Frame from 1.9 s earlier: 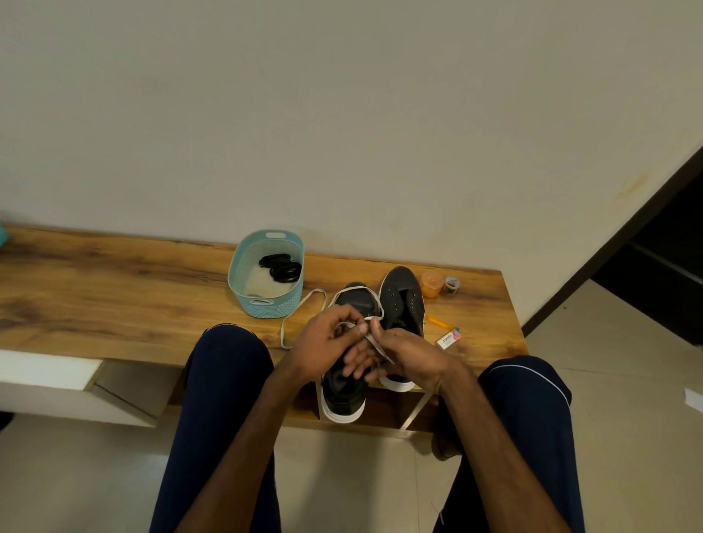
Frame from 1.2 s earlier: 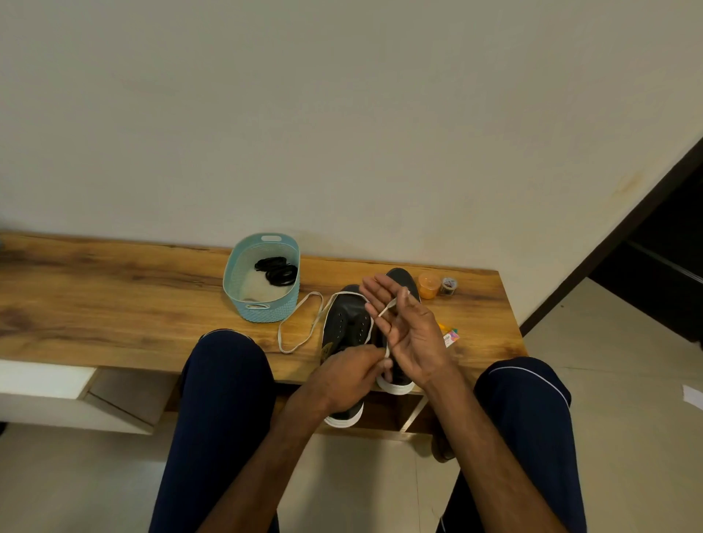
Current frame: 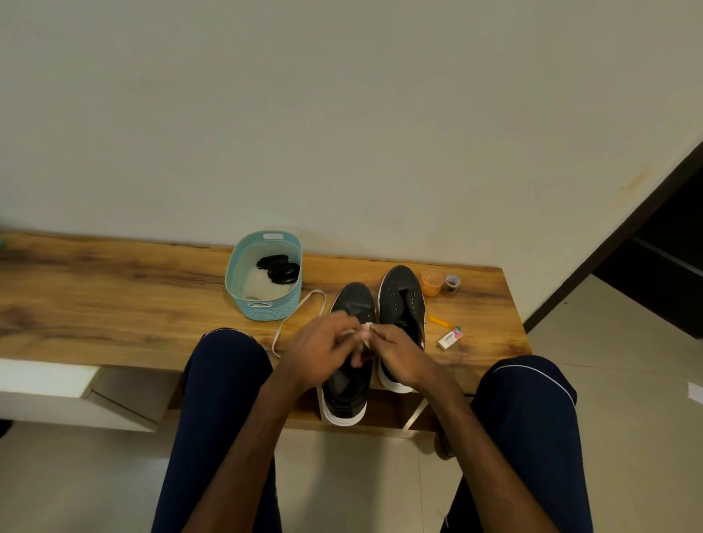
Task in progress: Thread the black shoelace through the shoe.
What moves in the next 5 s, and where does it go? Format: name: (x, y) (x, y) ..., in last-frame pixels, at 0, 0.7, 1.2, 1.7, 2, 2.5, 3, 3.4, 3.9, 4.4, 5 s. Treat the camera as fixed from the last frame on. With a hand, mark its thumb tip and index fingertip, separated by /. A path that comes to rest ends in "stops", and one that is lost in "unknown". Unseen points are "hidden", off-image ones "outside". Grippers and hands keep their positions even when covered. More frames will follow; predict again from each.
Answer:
white shoelace: (362, 329) (375, 322) (401, 304) (378, 352) (407, 305) (391, 326) (374, 316) (374, 313) (359, 318) (372, 320) (379, 350)
left hand: (368, 334)/(363, 346) (372, 339)/(366, 350) (381, 338)/(373, 354) (362, 316)/(359, 322) (391, 338)/(385, 353) (368, 328)/(371, 334) (379, 328)/(368, 321) (375, 322)/(362, 322) (344, 321)/(349, 327) (356, 329)/(355, 319) (387, 336)/(395, 341)
right hand: (363, 322)/(353, 352) (393, 294)/(349, 332) (450, 273)/(376, 273) (407, 291)/(342, 354) (444, 275)/(378, 285) (433, 279)/(360, 310) (401, 286)/(344, 307) (409, 291)/(349, 296) (336, 320)/(327, 330) (353, 326)/(346, 314) (367, 330)/(354, 344)

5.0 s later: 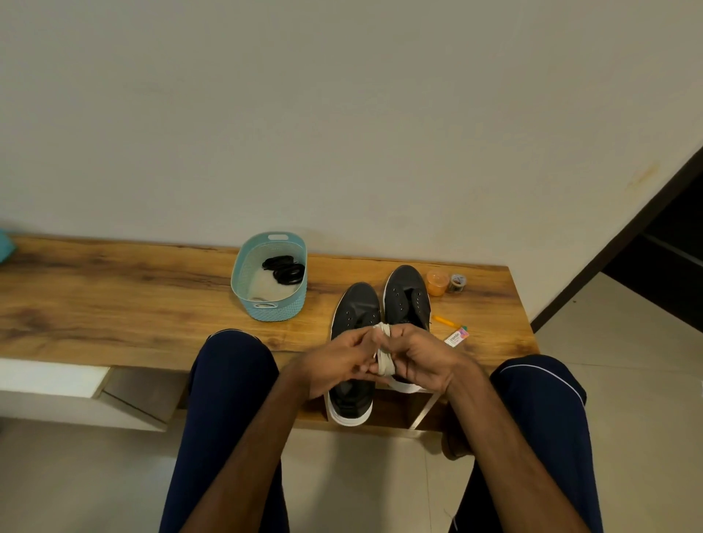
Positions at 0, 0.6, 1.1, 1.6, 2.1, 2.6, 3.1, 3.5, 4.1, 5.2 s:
white shoelace: (383, 349) (384, 334) (385, 327) (370, 319) (377, 318) (383, 316) (354, 324) (337, 322) (348, 327) (266, 281)
left hand: (391, 336)/(399, 341) (369, 327)/(383, 331) (365, 319)/(379, 324) (359, 311)/(362, 317) (372, 326)/(378, 328) (389, 332)/(397, 329) (352, 338)/(349, 345) (345, 330)/(351, 345) (358, 333)/(361, 354) (226, 285)/(219, 255)
right hand: (371, 330)/(359, 344) (381, 311)/(370, 322) (381, 312)/(366, 320) (384, 308)/(374, 314) (386, 300)/(368, 302) (387, 305)/(369, 301) (366, 317)/(353, 309) (356, 318)/(346, 301) (352, 317)/(346, 307) (280, 292)/(279, 288)

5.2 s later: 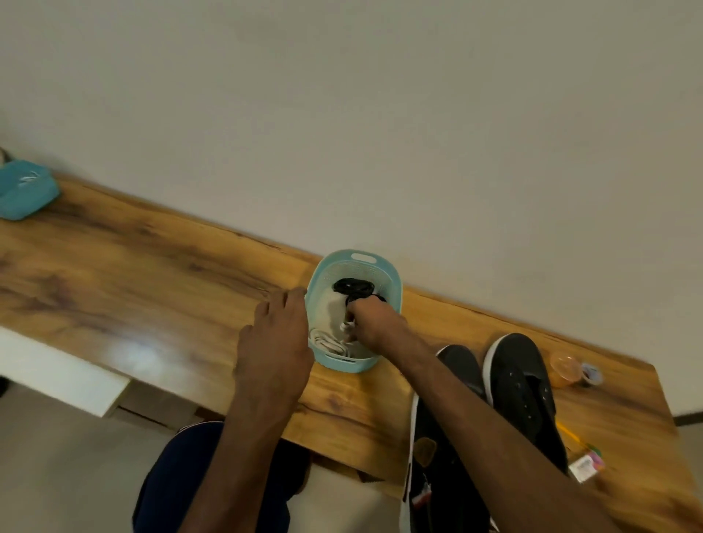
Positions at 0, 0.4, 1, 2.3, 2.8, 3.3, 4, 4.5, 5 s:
white shoelace: (348, 326) (342, 341) (355, 343) stops
black shoelace: (353, 286) (353, 286) (346, 287) (379, 235) outside (529, 450) (494, 469) (553, 446) (515, 446)
black sneaker with white sole: (445, 451) (445, 451) (445, 451) (445, 451) (445, 451) (443, 453) (435, 411) stops
black sneaker with white sole: (527, 418) (527, 418) (527, 418) (527, 418) (527, 418) (517, 433) (498, 444) stops
white and pink eraser: (585, 466) (585, 466) (585, 466) (585, 466) (585, 466) (585, 466) (585, 466) (585, 466) (601, 468)
left hand: (301, 330)/(300, 285) (318, 336)/(323, 286) (327, 339)/(330, 287) (340, 324)/(330, 287) (433, 380)/(418, 343) (433, 469)/(421, 464) (417, 415)/(399, 396) (570, 482)/(569, 459) (525, 458)/(535, 455)
right hand: (354, 332)/(352, 324) (349, 337)/(351, 324) (354, 285)/(360, 285) (380, 224)/(385, 217) outside (530, 463)/(524, 450) (496, 487)/(492, 474) (566, 449)/(559, 439) (539, 469)/(551, 427)

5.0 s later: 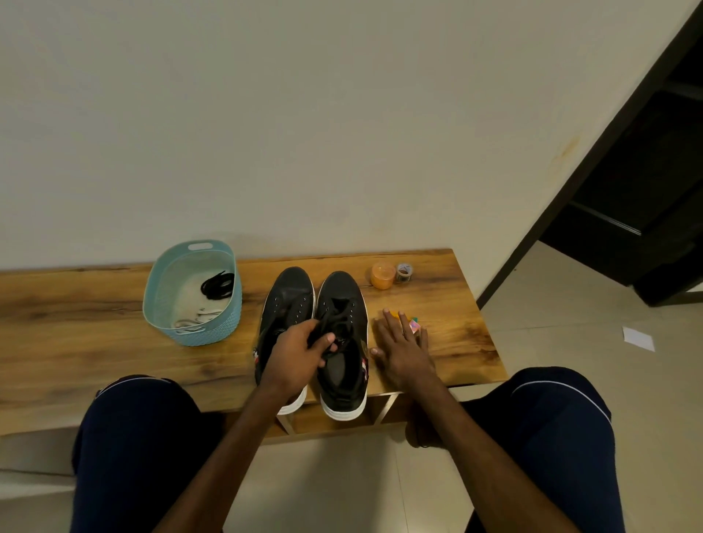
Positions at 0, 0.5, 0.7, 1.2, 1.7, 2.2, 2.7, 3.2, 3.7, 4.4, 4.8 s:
black shoelace: (330, 333) (337, 340) (336, 336) (348, 341) (352, 346) (388, 305) (398, 310) (413, 267) (405, 304) (428, 302) (411, 276)
small orange pencil: (402, 316) (416, 290) (417, 288) (419, 282) stops
white and pink eraser: (414, 327) (430, 300) stops
left hand: (329, 336)/(336, 331) (335, 350)/(344, 344) (335, 346)/(343, 339) (343, 350)/(358, 338) (343, 356)/(352, 334) (368, 315)/(379, 285) (377, 275)/(385, 272) (393, 278)/(396, 293) (391, 239)/(385, 254) (378, 191)/(389, 208) (322, 184)/(322, 197)
right hand: (373, 347)/(378, 316) (390, 315)/(399, 289) (390, 297)/(401, 273) (344, 315)/(355, 306) (367, 300)/(360, 297) (449, 255)/(435, 242) (425, 258)/(416, 260) (441, 249)/(430, 256) (398, 266)/(391, 259) (414, 258)/(404, 277) (415, 275)/(409, 292)

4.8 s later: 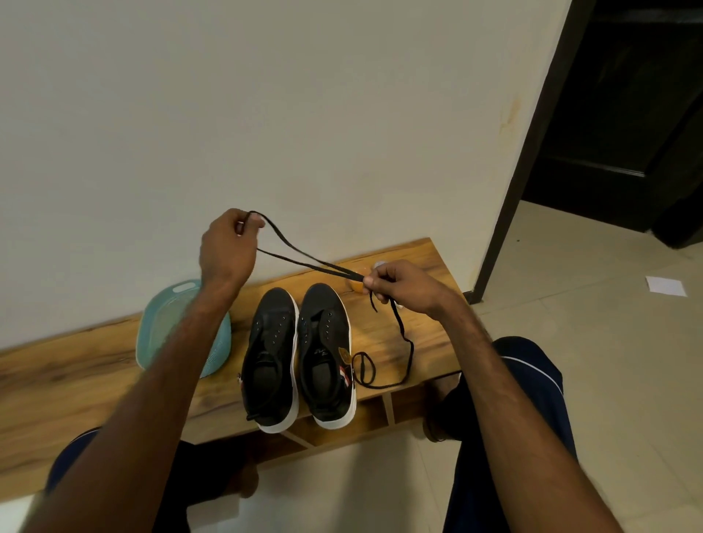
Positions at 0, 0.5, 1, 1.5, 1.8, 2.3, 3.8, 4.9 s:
black shoelace: (362, 279) (394, 336) (396, 343) (383, 349) (372, 355) (384, 354) (389, 347) (396, 345)
black sneaker with white sole: (326, 356) (326, 356) (327, 356) (333, 368) (338, 374) stops
left hand: (254, 213)/(261, 224) (367, 306)/(369, 309) (327, 308)/(326, 295) (304, 348)/(310, 332) (319, 338)/(314, 321) (323, 339)/(326, 323) (305, 323)/(306, 320) (292, 342)/(303, 337)
right hand: (366, 278)/(366, 295) (409, 269)/(402, 270) (390, 257)/(387, 255) (352, 290)/(344, 284) (339, 311)/(335, 312) (341, 328)/(339, 327) (319, 324)/(316, 323) (313, 331)/(312, 334)

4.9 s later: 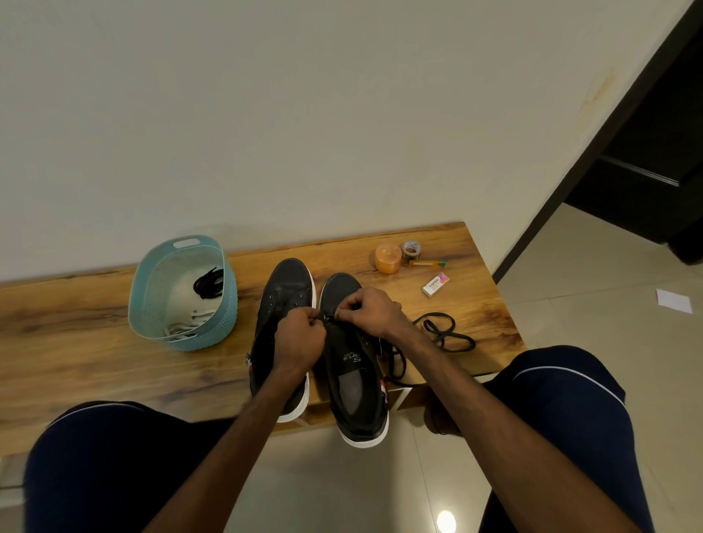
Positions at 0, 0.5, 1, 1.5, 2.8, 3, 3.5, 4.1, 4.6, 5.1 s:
black shoelace: (431, 339) (431, 338) (427, 335) (429, 337) (282, 272) (259, 261) (238, 264) (316, 291) (286, 206) outside
black sneaker with white sole: (353, 360) (354, 360) (349, 350) (348, 351) (350, 343) (350, 343) (348, 346) (349, 404) stops
left hand: (313, 321)/(325, 317) (321, 315)/(327, 315) (281, 290)/(286, 287) (316, 303)/(311, 300) (208, 232)/(226, 246) (173, 225)/(186, 237) (116, 218)/(142, 230) (150, 182)/(173, 192) unknown
right hand: (336, 311)/(335, 315) (339, 313)/(334, 314) (337, 323)/(335, 310) (337, 325)/(338, 300) (340, 316)/(342, 292) (341, 316)/(342, 293) (334, 313)/(356, 275) (367, 245)/(355, 250) outside unknown

